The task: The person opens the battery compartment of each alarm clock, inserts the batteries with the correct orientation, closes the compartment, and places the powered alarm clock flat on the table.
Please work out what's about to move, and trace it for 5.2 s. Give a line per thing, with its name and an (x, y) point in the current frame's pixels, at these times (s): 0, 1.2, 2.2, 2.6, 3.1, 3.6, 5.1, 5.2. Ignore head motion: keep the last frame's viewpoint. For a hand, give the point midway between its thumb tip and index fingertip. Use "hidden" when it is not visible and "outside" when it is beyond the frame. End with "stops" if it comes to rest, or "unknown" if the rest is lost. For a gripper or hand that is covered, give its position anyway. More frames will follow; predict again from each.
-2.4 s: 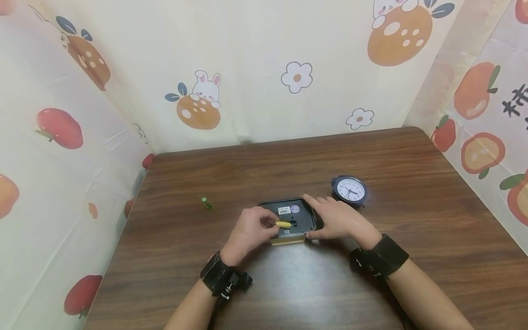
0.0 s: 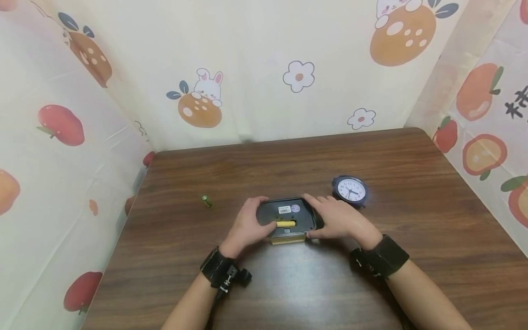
black battery cover: hidden hidden hidden hidden hidden (323, 222) (318, 206) (316, 206)
right hand: (305, 216) (306, 217) (305, 217) (306, 217) (309, 217) (323, 228) (322, 210) (319, 210)

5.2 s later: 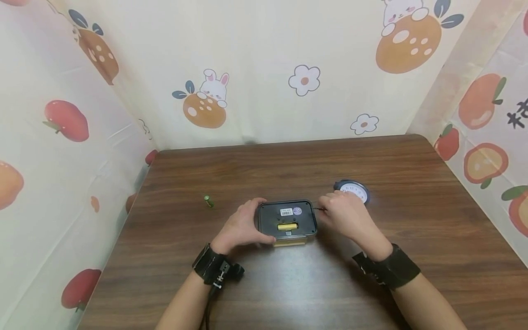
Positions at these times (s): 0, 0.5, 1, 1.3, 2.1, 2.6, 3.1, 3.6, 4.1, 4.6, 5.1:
black battery cover: (319, 209) (302, 222) (286, 229) (283, 228) stops
right hand: (322, 213) (302, 223) (293, 231) stops

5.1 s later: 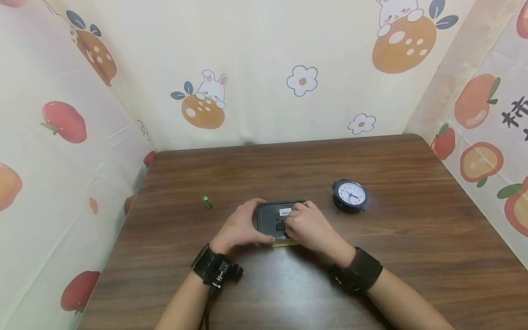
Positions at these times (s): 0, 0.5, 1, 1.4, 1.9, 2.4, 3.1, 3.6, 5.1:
right hand: (288, 231) (289, 232) (288, 232) (286, 229) (285, 218) (286, 215) (286, 215) (286, 215) (288, 223)

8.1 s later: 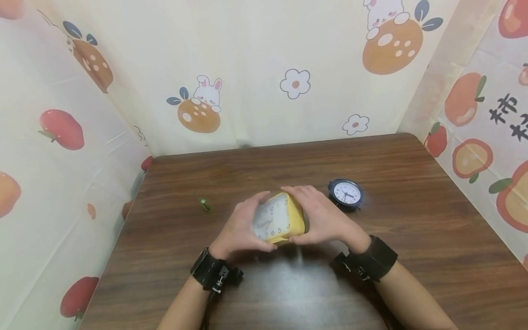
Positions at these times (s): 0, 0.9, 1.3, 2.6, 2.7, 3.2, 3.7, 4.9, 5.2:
left hand: (273, 222) (264, 218) (264, 218) (282, 219) (283, 219) (291, 220) (320, 208) (344, 197) (344, 197)
right hand: (286, 215) (291, 215) (291, 216) (312, 205) (319, 200) (339, 193) (351, 192) (356, 195) (356, 196)

